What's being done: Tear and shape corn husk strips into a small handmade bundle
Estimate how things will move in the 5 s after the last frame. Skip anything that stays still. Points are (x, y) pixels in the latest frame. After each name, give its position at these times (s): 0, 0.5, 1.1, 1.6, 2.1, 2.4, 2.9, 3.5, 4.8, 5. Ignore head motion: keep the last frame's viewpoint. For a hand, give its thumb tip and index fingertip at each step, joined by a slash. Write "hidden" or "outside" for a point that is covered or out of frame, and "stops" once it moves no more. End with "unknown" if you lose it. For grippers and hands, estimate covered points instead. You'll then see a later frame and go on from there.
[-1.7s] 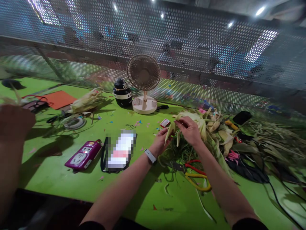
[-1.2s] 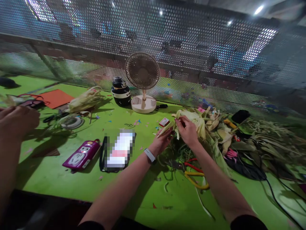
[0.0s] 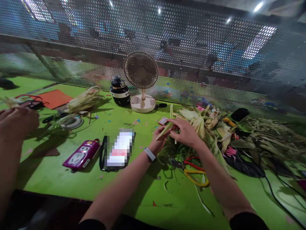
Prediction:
small bundle of pale green corn husk strips: (170, 126) (168, 124) (167, 124) (178, 129) (176, 130) stops
left hand: (173, 131)/(170, 127) (168, 126)/(166, 122) (166, 124)/(164, 122) (177, 134)/(174, 129) (175, 131)/(173, 129) (175, 131)/(170, 129) (178, 134)/(174, 129) (178, 133)/(174, 130) (177, 134)/(175, 129) (178, 134)/(173, 128)
right hand: (172, 131)/(166, 123) (177, 122)/(177, 124) (178, 127)/(180, 130) (188, 114)/(185, 117) (177, 127)/(175, 126) (175, 130)/(176, 132) (176, 128)/(177, 130) (176, 128)/(176, 131) (174, 131)/(173, 135) (175, 128)/(173, 130)

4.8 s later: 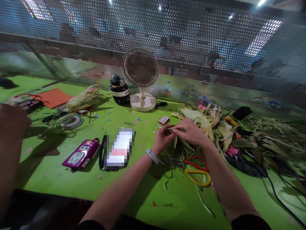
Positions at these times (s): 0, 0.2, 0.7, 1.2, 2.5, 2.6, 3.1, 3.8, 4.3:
small bundle of pale green corn husk strips: (174, 129) (174, 128) (174, 128) (175, 127) (174, 122) stops
left hand: (178, 134)/(175, 129) (178, 133)/(173, 127) (179, 133)/(174, 128) (173, 128)/(173, 128) (167, 124)/(167, 125) (169, 125)/(169, 126) (172, 125)/(167, 130) (171, 125)/(170, 124) (171, 123)/(170, 124)
right hand: (174, 131)/(173, 134) (175, 128)/(174, 129) (176, 127)/(177, 129) (176, 125)/(177, 127) (180, 117)/(180, 122) (179, 119)/(179, 124) (174, 122)/(175, 127) (174, 122)/(174, 128) (176, 118)/(177, 122)

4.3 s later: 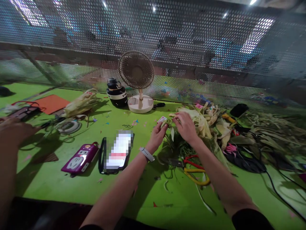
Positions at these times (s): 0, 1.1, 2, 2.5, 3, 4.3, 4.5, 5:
small bundle of pale green corn husk strips: (170, 123) (168, 119) (170, 120) (170, 121) (171, 123) (166, 124) stops
left hand: (168, 123)/(168, 124) (164, 124)/(166, 128) (173, 128)/(172, 130) (170, 126)/(170, 126) (172, 128)/(170, 125) (165, 121)/(166, 123) (163, 120)/(164, 121) (159, 118)/(161, 123)
right hand: (174, 118)/(175, 122) (169, 121)/(168, 124) (171, 121)/(167, 123) (173, 124)/(170, 124) (174, 122)/(172, 123) (172, 122)/(171, 124) (175, 121)/(174, 123) (175, 121)/(173, 122)

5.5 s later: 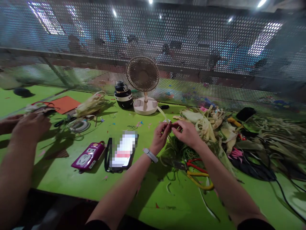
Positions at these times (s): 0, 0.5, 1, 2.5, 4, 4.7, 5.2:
small bundle of pale green corn husk strips: (170, 124) (170, 130) (174, 129) (175, 134) (176, 134) (174, 129) (172, 127)
left hand: (170, 126)/(171, 127) (169, 125)/(170, 128) (172, 126)/(171, 128) (174, 135)/(177, 132) (174, 136)/(173, 137) (166, 123)/(170, 126) (165, 125)/(170, 125)
right hand: (173, 129)/(172, 126) (175, 130)/(174, 129) (178, 127)/(178, 128) (179, 131)/(179, 133) (178, 130)/(180, 132) (181, 126)/(183, 128) (183, 123)/(183, 122)

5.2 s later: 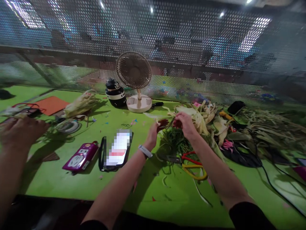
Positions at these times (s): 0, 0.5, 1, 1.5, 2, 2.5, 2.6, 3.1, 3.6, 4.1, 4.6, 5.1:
small bundle of pale green corn husk strips: (166, 123) (171, 121) (172, 120) (167, 117) (165, 122) (164, 124) (165, 124) (170, 125) (171, 126) (165, 133) (167, 133) (169, 129)
left hand: (159, 121)/(164, 121) (172, 128)/(171, 130) (167, 124)/(167, 126) (168, 122)/(169, 124) (166, 126)/(166, 130) (166, 128)/(167, 130) (168, 129)/(168, 132) (171, 131)/(173, 138) (168, 128)/(172, 130) (161, 122)/(163, 124) (176, 134)/(173, 139) (171, 130)/(172, 130)
right hand: (176, 118)/(176, 117) (173, 120)/(176, 121) (183, 109)/(183, 108) (180, 110)/(179, 109) (168, 120)/(171, 126) (167, 120)/(172, 128) (170, 118)/(173, 127) (170, 119)/(171, 127) (171, 119)/(171, 122) (169, 134)/(163, 134) (166, 128)/(166, 129) (168, 125)/(165, 120)

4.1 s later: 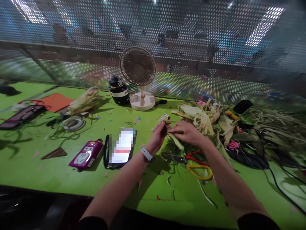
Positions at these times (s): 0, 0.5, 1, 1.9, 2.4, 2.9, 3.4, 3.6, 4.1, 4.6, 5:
small bundle of pale green corn husk strips: (170, 132) (172, 133) (174, 128) (165, 134) (168, 129) (172, 133) (173, 127) (174, 126) (173, 127) (169, 132) (169, 131)
left hand: (166, 122)/(167, 123) (181, 134)/(178, 138) (177, 129)/(176, 130) (170, 129)/(166, 125) (168, 125)/(167, 124) (167, 124)/(168, 125) (170, 125)/(169, 125) (172, 127)/(170, 126) (169, 125)/(168, 125) (165, 123)/(165, 123) (166, 124)/(165, 123)
right hand: (174, 134)/(168, 134) (171, 127)/(170, 128) (173, 125)/(170, 119) (167, 136)/(163, 134) (170, 132)/(166, 131) (169, 131)/(167, 131) (176, 122)/(176, 123) (177, 121)/(177, 123) (174, 122)/(175, 123) (168, 132)/(172, 134) (168, 132)/(168, 127)

